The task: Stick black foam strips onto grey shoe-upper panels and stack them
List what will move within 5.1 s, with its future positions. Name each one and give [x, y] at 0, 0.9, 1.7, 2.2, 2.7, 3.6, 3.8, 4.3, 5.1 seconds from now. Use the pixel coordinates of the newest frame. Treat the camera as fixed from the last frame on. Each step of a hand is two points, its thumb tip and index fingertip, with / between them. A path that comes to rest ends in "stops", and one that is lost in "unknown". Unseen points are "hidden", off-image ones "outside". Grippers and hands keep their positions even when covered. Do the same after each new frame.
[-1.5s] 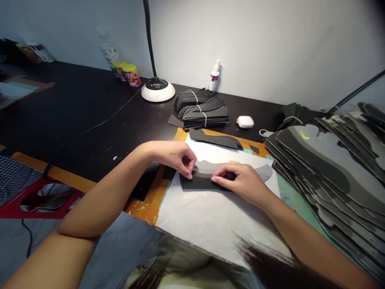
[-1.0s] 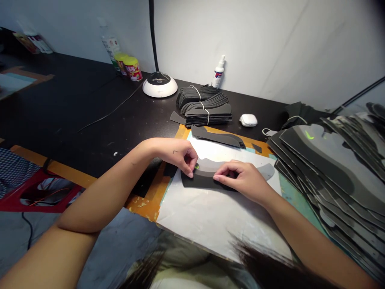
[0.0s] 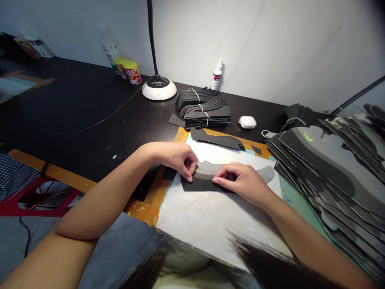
left hand: [191, 182]/[188, 177] [192, 178]/[186, 172] [182, 173]/[180, 170] [184, 177]/[180, 168] [186, 187]/[189, 184] [181, 182]/[186, 188] [195, 186]/[188, 188] [201, 187]/[206, 177] [218, 223]/[216, 181]

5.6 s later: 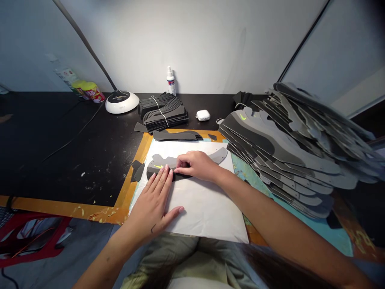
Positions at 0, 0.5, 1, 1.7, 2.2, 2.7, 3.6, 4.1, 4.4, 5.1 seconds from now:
left hand: [183, 207]/[175, 172] [187, 206]/[176, 173] [196, 207]/[178, 173] [190, 202]/[182, 173] [186, 197]/[182, 172] [186, 196]/[191, 174] [140, 174]/[147, 163] [143, 173]/[146, 164] [142, 164]/[140, 154] [152, 168]/[148, 185]
right hand: [175, 171]/[180, 172] [175, 171]/[179, 171] [185, 170]/[186, 170] [187, 170]/[189, 171] [191, 167]/[187, 170] [194, 172]/[190, 160] [189, 176]/[183, 159] [187, 177]/[184, 161] [186, 168]/[186, 153] [185, 162]/[183, 150]

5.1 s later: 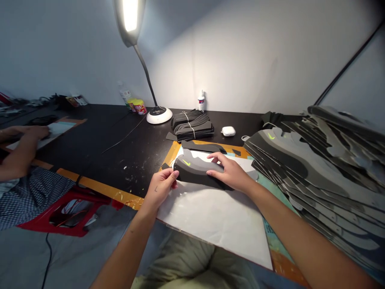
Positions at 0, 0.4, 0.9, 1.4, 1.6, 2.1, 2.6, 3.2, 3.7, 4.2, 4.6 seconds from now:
grey shoe-upper panel with black foam strip: [202, 169] [200, 168] [199, 168] [193, 170] [193, 170] [194, 171] [192, 172] [194, 173] [193, 172] [207, 173] [209, 175]
left hand: [181, 170]/[174, 184] [187, 173]/[178, 176] [185, 174]/[173, 157] [182, 170]/[181, 191] [181, 171]/[176, 193] [182, 172]/[177, 174] [163, 164]/[175, 175] [172, 165]/[174, 176] [167, 162]/[169, 174] [202, 190]/[211, 188] [209, 187]/[217, 183]
right hand: [208, 171]/[207, 160] [208, 169]/[207, 157] [207, 169]/[207, 158] [202, 172]/[202, 160] [204, 168]/[203, 160] [204, 169]/[204, 166] [204, 169]/[205, 168] [203, 169]/[204, 169] [200, 178]/[200, 158] [218, 160]/[210, 155] [228, 155]/[220, 155]

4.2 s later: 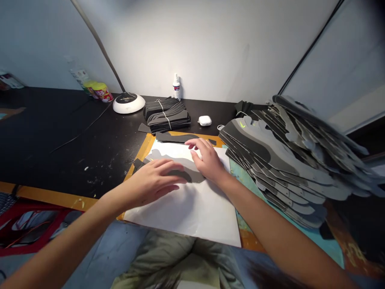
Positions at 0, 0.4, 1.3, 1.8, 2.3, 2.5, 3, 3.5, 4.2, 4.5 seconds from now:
grey shoe-upper panel with black foam strip: [182, 167] [185, 168] [182, 155] [181, 157] stops
left hand: [177, 186]/[187, 182] [185, 181]/[193, 175] [186, 167]/[193, 155] [186, 166]/[194, 155] [186, 167]/[194, 155] [185, 168]/[192, 156] [190, 157]/[188, 156] [191, 159]/[191, 155] stops
right hand: [193, 153]/[185, 148] [203, 146]/[195, 147] [208, 151]/[200, 153] [199, 156]/[199, 154] [197, 151]/[197, 156] [196, 151]/[197, 156] [193, 154]/[200, 162] [195, 156]/[199, 162] [195, 157]/[197, 162] [195, 158]/[201, 162]

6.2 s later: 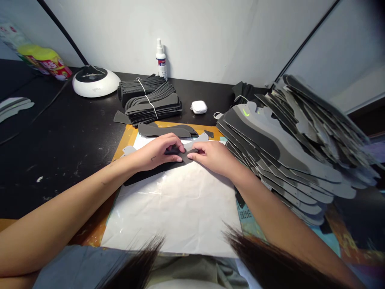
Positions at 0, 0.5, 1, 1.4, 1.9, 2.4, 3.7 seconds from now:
grey shoe-upper panel with black foam strip: [172, 158] [172, 157] [171, 158] [172, 157] [173, 155] [169, 157] [173, 112]
left hand: [184, 159]/[184, 153] [183, 159]/[183, 153] [184, 160]/[182, 154] [183, 160]/[181, 155] [183, 160]/[183, 149] [176, 140]/[180, 135] [164, 122]/[164, 127]
right hand: [190, 155]/[197, 160] [191, 152]/[199, 155] [192, 152]/[200, 156] [193, 153]/[199, 148] [195, 152]/[198, 146] [184, 153]/[191, 142] [198, 131]/[206, 125]

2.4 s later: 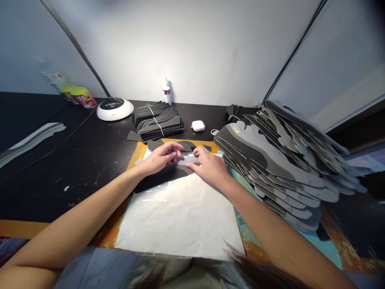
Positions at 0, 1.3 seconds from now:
grey shoe-upper panel with black foam strip: [173, 169] [177, 132]
left hand: [179, 154]/[183, 149] [170, 140]/[170, 143]
right hand: [187, 164]/[192, 155] [197, 145]/[204, 140]

